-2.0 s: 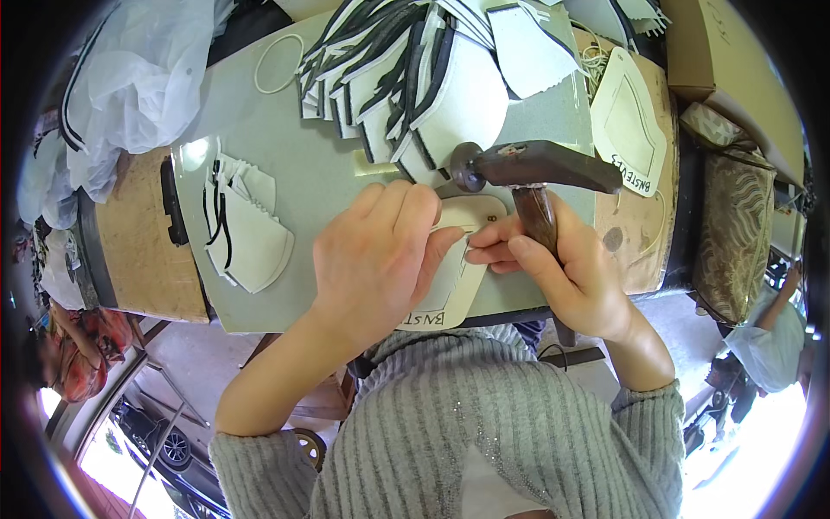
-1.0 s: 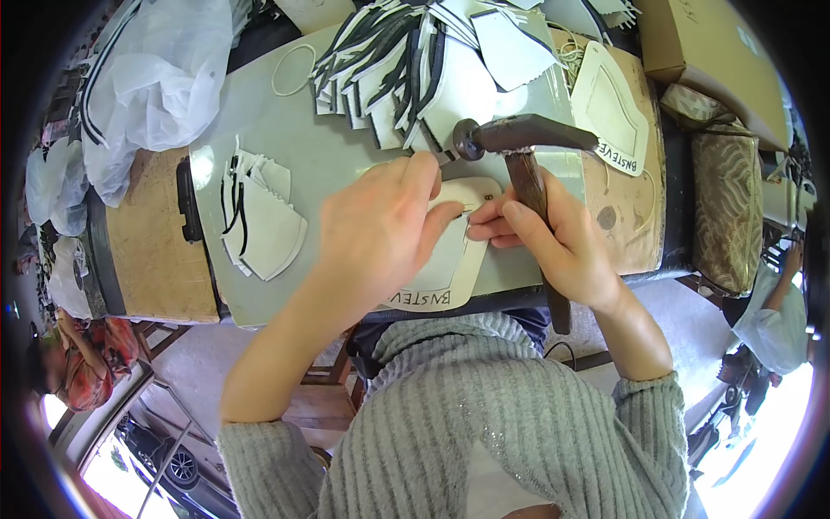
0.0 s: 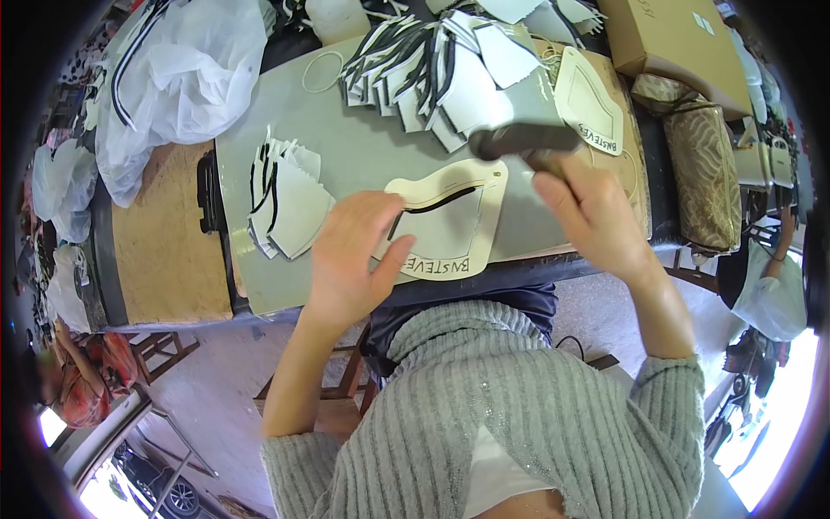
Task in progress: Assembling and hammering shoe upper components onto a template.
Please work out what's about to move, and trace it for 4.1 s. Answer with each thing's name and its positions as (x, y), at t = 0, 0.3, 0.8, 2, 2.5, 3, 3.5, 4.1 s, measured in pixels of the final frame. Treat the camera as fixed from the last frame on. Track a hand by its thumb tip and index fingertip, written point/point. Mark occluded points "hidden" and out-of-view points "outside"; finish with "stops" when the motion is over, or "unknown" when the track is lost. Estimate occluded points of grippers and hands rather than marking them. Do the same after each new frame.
wooden-handled hammer: (545, 156) (555, 153) (511, 168) (508, 165) (511, 168) (565, 163) (566, 160) (528, 161)
cream template marked BNSTEVE3: (444, 224) (440, 225) (455, 222) (428, 193) (437, 220) (447, 216) (447, 216) (467, 230)
white shoe upper piece with black trim: (441, 227) (441, 227) (459, 216) (463, 197) (262, 231) hidden hidden (286, 238)
white shoe upper piece with black trim: (506, 56) (506, 56) (506, 56) (506, 56) (506, 56) (506, 56) (506, 74) (441, 216)
left hand: (409, 241)/(408, 210) (362, 210)/(346, 204) (478, 231)/(437, 217) (459, 219)/(440, 216) (213, 222)/(223, 249) (420, 87)/(390, 76) (487, 88)/(474, 71) (430, 220)/(412, 221)
right hand: (528, 186)/(550, 185) (540, 153)/(532, 181) (496, 170)/(499, 189) (492, 173)/(504, 193) (481, 186)/(500, 189) (550, 168)/(548, 178) (550, 165)/(545, 178) (509, 161)/(510, 179)

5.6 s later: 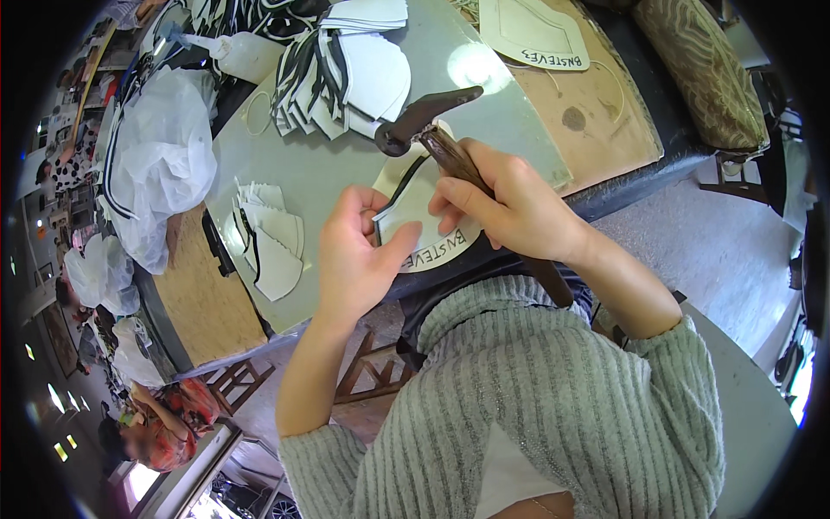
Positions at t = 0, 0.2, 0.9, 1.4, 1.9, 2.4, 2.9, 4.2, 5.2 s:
wooden-handled hammer: (454, 158) (452, 160) (454, 158) (535, 131) (509, 164) (509, 160) (514, 153) (515, 137) (512, 159)
cream template marked BNSTEVE3: (421, 214) (420, 213) (421, 210) (435, 189) (444, 196) stops
white shoe upper piece with black trim: (418, 211) (417, 213) (419, 214) (445, 191) (452, 201) (454, 198) stops
left hand: (412, 225)/(384, 210) (400, 221)/(382, 214) (389, 228)/(374, 221) (460, 281)/(457, 227) (430, 195)/(421, 170) (430, 183)/(424, 163) (434, 189)/(433, 170) (440, 205)/(432, 175) (439, 211)/(429, 185)
right hand: (441, 180)/(448, 185) (439, 182)/(448, 184) (444, 179)/(454, 183) (524, 155)/(545, 153) (515, 182)/(545, 163) (519, 182)/(548, 162) (517, 174)/(549, 157) (503, 158)/(532, 134) (508, 182)/(538, 161)

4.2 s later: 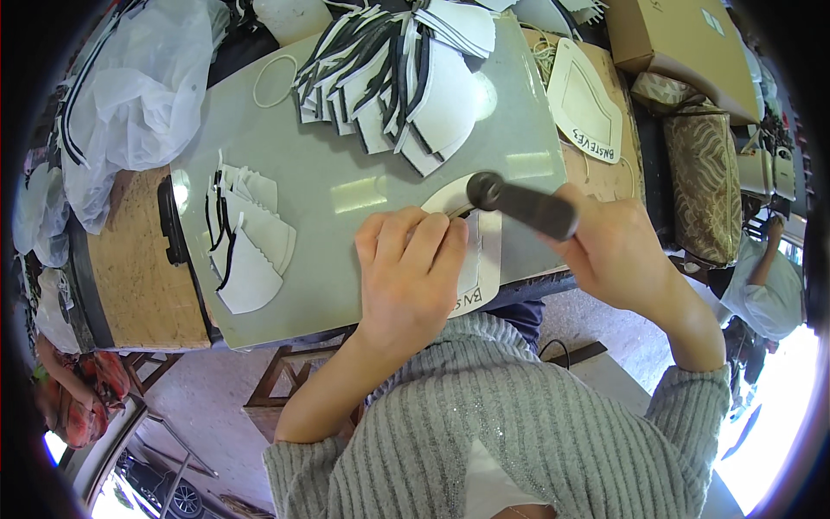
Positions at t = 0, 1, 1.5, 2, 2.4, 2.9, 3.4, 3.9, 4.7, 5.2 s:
wooden-handled hammer: (551, 218) (538, 234) (525, 230) (530, 230) (525, 246) (521, 241) (565, 228) (524, 255) (534, 234) (524, 259)
cream template marked BNSTEVE3: (467, 249) (465, 251) (455, 249) (450, 250) (460, 251) (458, 253) stops
left hand: (450, 254)/(456, 224) (449, 261)/(449, 235) (437, 257)/(443, 240) (433, 264)/(438, 233) (435, 271)/(450, 235) (436, 266)/(443, 238) (427, 267)/(438, 244) (434, 278)/(444, 241) (433, 277)/(443, 240) (425, 275)/(432, 253)
right hand: (535, 235)/(566, 220) (528, 255)/(561, 244) (525, 252)/(557, 244) (526, 255)/(557, 246) (520, 265)/(552, 256) (516, 265)/(551, 256) (537, 252)/(570, 246) (517, 270)/(551, 261) (524, 257)/(558, 249) (512, 272)/(545, 262)

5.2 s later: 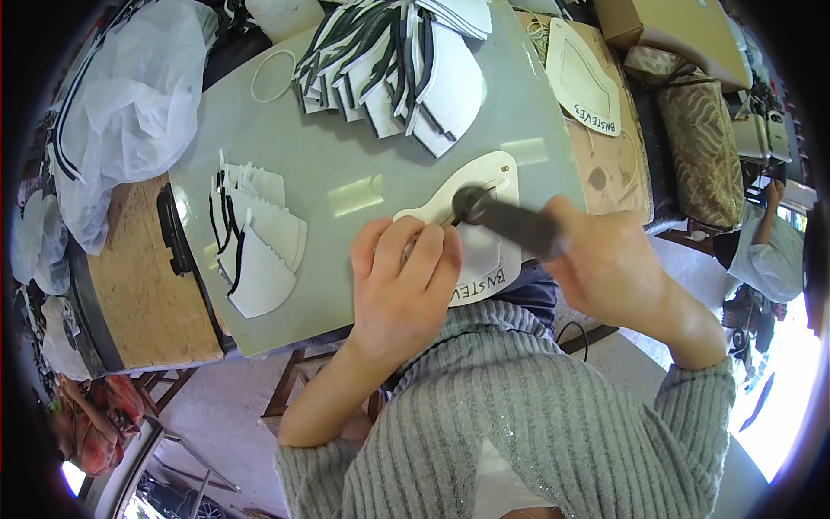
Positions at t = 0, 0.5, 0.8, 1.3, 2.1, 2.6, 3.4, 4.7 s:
wooden-handled hammer: (538, 235) (501, 237) (541, 211) (516, 222) (515, 214) (519, 225) (511, 234) (483, 260)
white shoe upper piece with black trim: (476, 247) (461, 264) (475, 249) (467, 257) (467, 260) (461, 267) (452, 269) (462, 255)
left hand: (440, 261)/(445, 237) (419, 266)/(429, 243) (434, 262)/(441, 235) (434, 257)/(434, 248) (434, 260)/(431, 251) (435, 266)/(427, 257) (429, 277)/(421, 258) (419, 272)/(404, 266)
right hand: (527, 249)/(558, 236) (504, 263)/(530, 239) (524, 244)/(555, 223) (511, 244)/(546, 221) (509, 240)/(543, 213) (511, 244)/(545, 218) (512, 255)/(539, 220) (477, 269)/(511, 247)

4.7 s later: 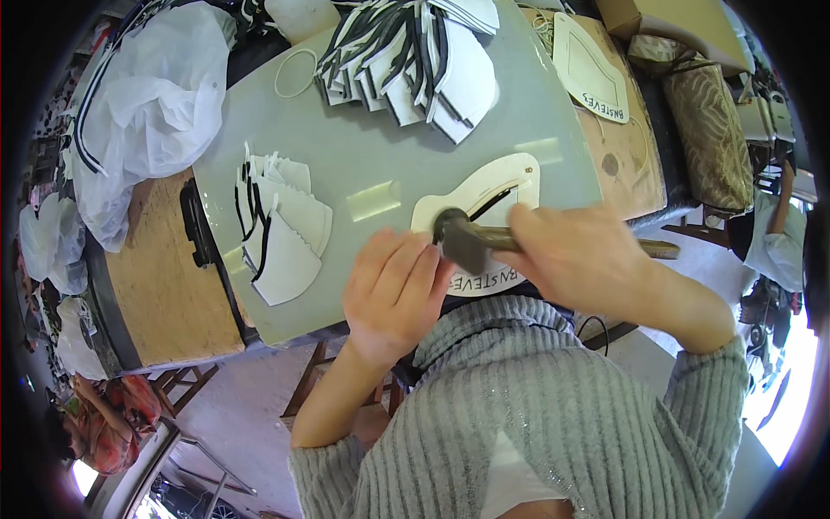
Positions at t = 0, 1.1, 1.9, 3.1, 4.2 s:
wooden-handled hammer: (506, 240) (554, 199) (507, 227) (596, 173) (596, 112)
white shoe upper piece with black trim: (486, 234) (487, 233) (477, 239) (489, 216) (491, 210)
left hand: (444, 256)/(430, 249) (428, 254)/(436, 231) (438, 252)/(407, 225) (427, 228)/(411, 220) (467, 246)/(456, 179)
right hand: (501, 249)/(533, 227) (557, 216)/(586, 207) (501, 240)/(535, 220) (585, 187)/(597, 184) (588, 131)/(602, 121)

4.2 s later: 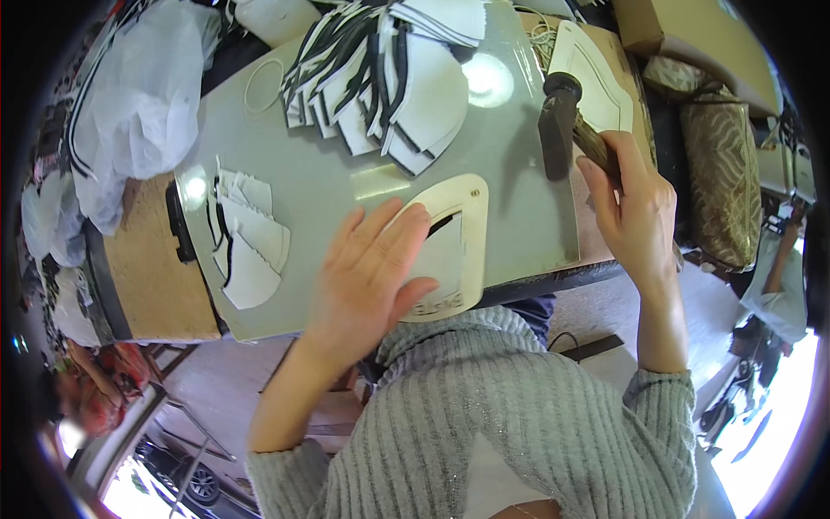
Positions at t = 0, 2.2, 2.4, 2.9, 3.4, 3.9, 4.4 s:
cream template marked BNSTEVE3: (441, 249) (445, 256) (439, 258) (420, 262) stops
white shoe upper piece with black trim: (442, 253) (449, 263) (442, 262) (425, 270) stops
left hand: (425, 275)/(415, 211) (417, 258)/(414, 253) (417, 262)/(412, 254) (405, 285)/(417, 255) (403, 287)/(423, 251) (403, 288)/(424, 251) (402, 287)/(426, 243)
right hand: (578, 166)/(597, 156) (473, 273)/(463, 255) (475, 271)/(462, 251) (477, 268)/(442, 239) unknown

